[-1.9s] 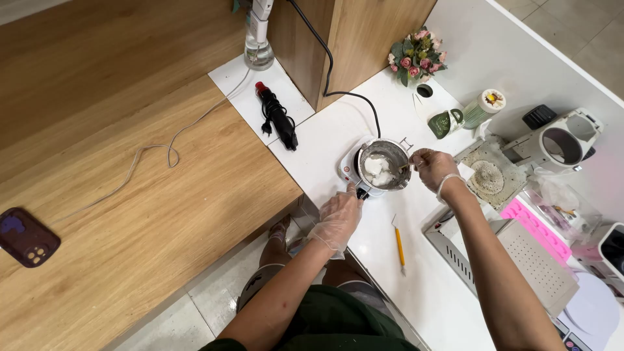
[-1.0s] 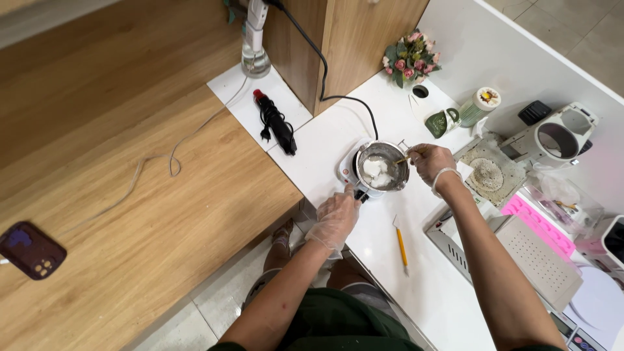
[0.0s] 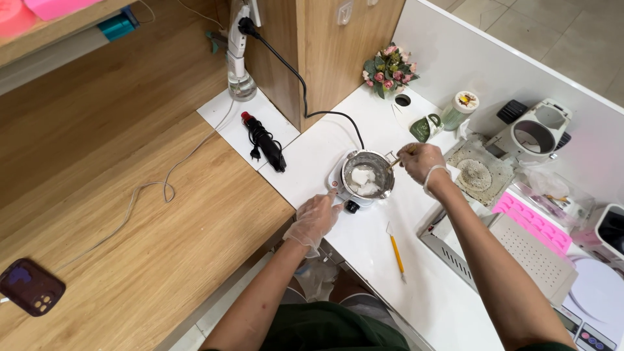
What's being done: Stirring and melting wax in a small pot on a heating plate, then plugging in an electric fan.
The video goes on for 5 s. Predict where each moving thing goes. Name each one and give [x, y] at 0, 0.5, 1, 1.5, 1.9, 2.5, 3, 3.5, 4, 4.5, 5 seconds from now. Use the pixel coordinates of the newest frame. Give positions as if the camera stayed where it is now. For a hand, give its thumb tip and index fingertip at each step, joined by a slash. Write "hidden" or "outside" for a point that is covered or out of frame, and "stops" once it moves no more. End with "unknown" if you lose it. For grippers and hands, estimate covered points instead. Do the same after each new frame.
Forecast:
thin metal stirring spoon: [393, 164] [388, 162] [370, 163] [363, 166] [378, 162] [387, 163] [379, 153] [364, 148] [353, 151] [352, 154] [352, 157]
left hand: [340, 207]/[332, 192] [341, 208]/[332, 191] [336, 206]/[331, 189] [336, 203]/[332, 187] [334, 202]/[329, 186] [327, 182]/[329, 166] stops
right hand: [401, 155]/[401, 156] [394, 153]/[392, 156] [372, 162]/[372, 161] [365, 166]/[362, 166] [382, 147]/[378, 157] [400, 160]/[394, 161] [386, 141]/[381, 144] [372, 135]/[366, 136] [355, 143]/[350, 144] [356, 147]/[351, 148] [355, 147]/[350, 149]

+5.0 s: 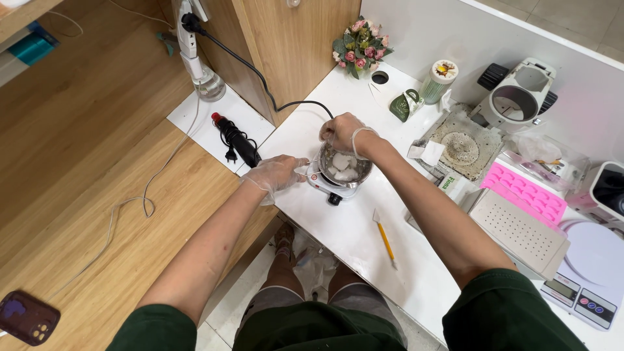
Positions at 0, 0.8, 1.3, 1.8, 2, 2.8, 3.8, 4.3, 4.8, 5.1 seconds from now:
small steel melting pot with wire handle: [344, 163] [344, 158] [344, 159] [342, 158] [341, 154] [341, 154] [338, 161] [338, 158] stops
thin metal stirring spoon: [327, 145] [354, 146] [349, 151] [359, 145] [363, 144] [359, 157] [347, 163] [347, 158] [337, 150] [340, 147]
left hand: [306, 180]/[307, 162] [307, 181]/[307, 160] [307, 180]/[308, 160] [308, 178]/[304, 159] [313, 179]/[303, 166] [272, 196]/[262, 183] [313, 195]/[295, 180] [313, 189]/[303, 178] [310, 182]/[300, 171] [307, 179]/[299, 168]
right hand: [328, 134]/[324, 137] [365, 137]/[359, 137] [358, 143]/[354, 146] [369, 141]/[363, 141] [374, 137]/[367, 140] [369, 155]/[370, 152] [361, 158]/[355, 159] [358, 160]/[354, 158] [349, 153]/[345, 152] [345, 149]/[343, 148]

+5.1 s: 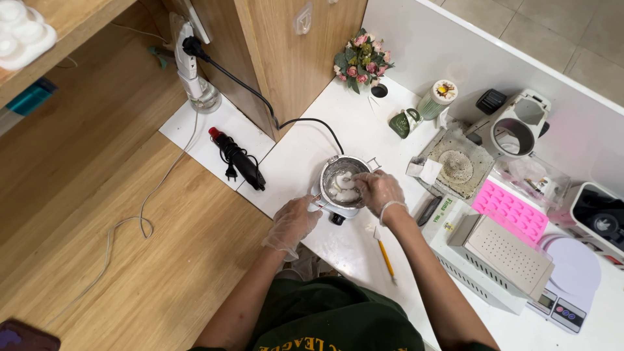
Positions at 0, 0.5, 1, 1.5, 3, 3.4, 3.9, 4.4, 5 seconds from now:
thin metal stirring spoon: [352, 179] [353, 180] [353, 186] [352, 190] [359, 186] [362, 190] [367, 185] [375, 179] [355, 177]
right hand: [358, 182]/[354, 179] [359, 185]/[357, 181] [358, 189]/[356, 186] [353, 194]/[353, 191] [367, 184]/[367, 187] [375, 183]/[370, 187] [386, 179]/[377, 181] [396, 171]/[389, 174] [363, 181]/[361, 178]

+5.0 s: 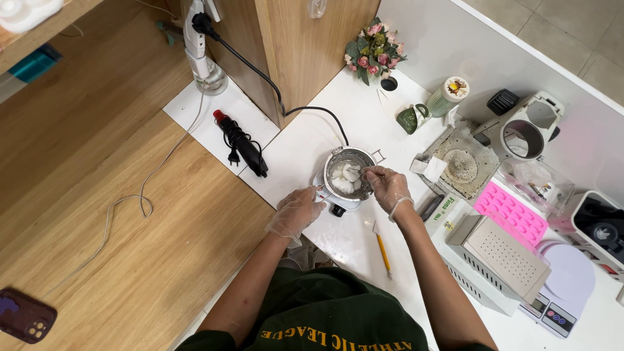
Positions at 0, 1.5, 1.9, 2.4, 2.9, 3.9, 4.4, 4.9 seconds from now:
thin metal stirring spoon: [360, 171] [347, 177] [347, 177] [348, 172] [363, 171] [358, 171] [348, 179] [363, 171]
right hand: [368, 175]/[366, 172] [354, 183]/[353, 181] [349, 187]/[347, 182] [350, 177]/[348, 174] [370, 160]/[366, 162] [366, 174]/[364, 171] [354, 186]/[346, 180] [376, 165]/[372, 169]

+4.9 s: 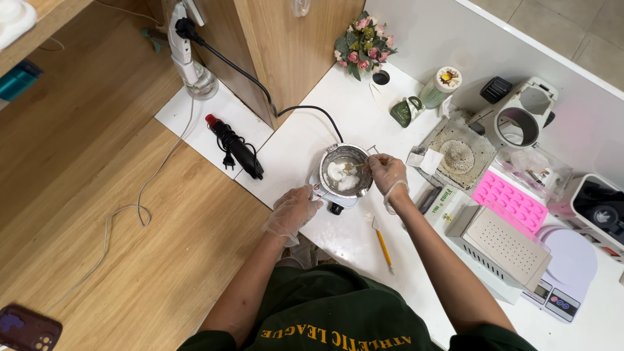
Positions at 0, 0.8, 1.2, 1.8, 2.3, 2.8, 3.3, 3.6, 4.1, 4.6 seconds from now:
thin metal stirring spoon: [359, 165] [357, 171] [352, 174] [347, 174] [342, 175] [351, 173] [343, 179] [352, 172] [356, 172] [351, 182]
right hand: [371, 158]/[367, 162] [364, 170]/[362, 172] [359, 174]/[358, 175] [355, 176]/[353, 174] [347, 177]/[347, 175] [356, 172]/[356, 172] [345, 183]/[345, 179] [358, 166]/[353, 168] [362, 173]/[360, 173] [356, 183]/[356, 180]

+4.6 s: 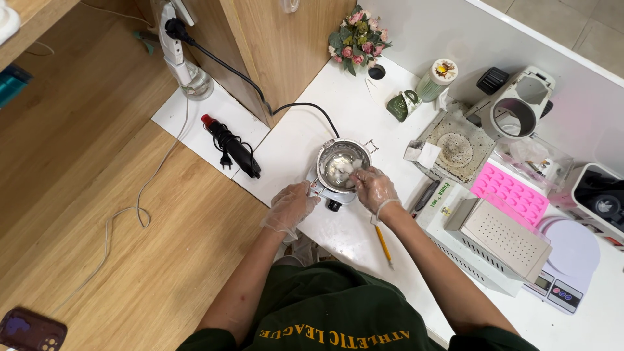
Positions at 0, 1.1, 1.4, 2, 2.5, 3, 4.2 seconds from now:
thin metal stirring spoon: [348, 176] [362, 158] [339, 169] [355, 153] [356, 150] [360, 143] [354, 153]
right hand: [353, 177]/[353, 174] [373, 152]/[369, 153] [346, 168]/[342, 168] [359, 152]/[355, 151] [367, 146]/[365, 147] [374, 135]/[369, 137] [362, 154]/[359, 154]

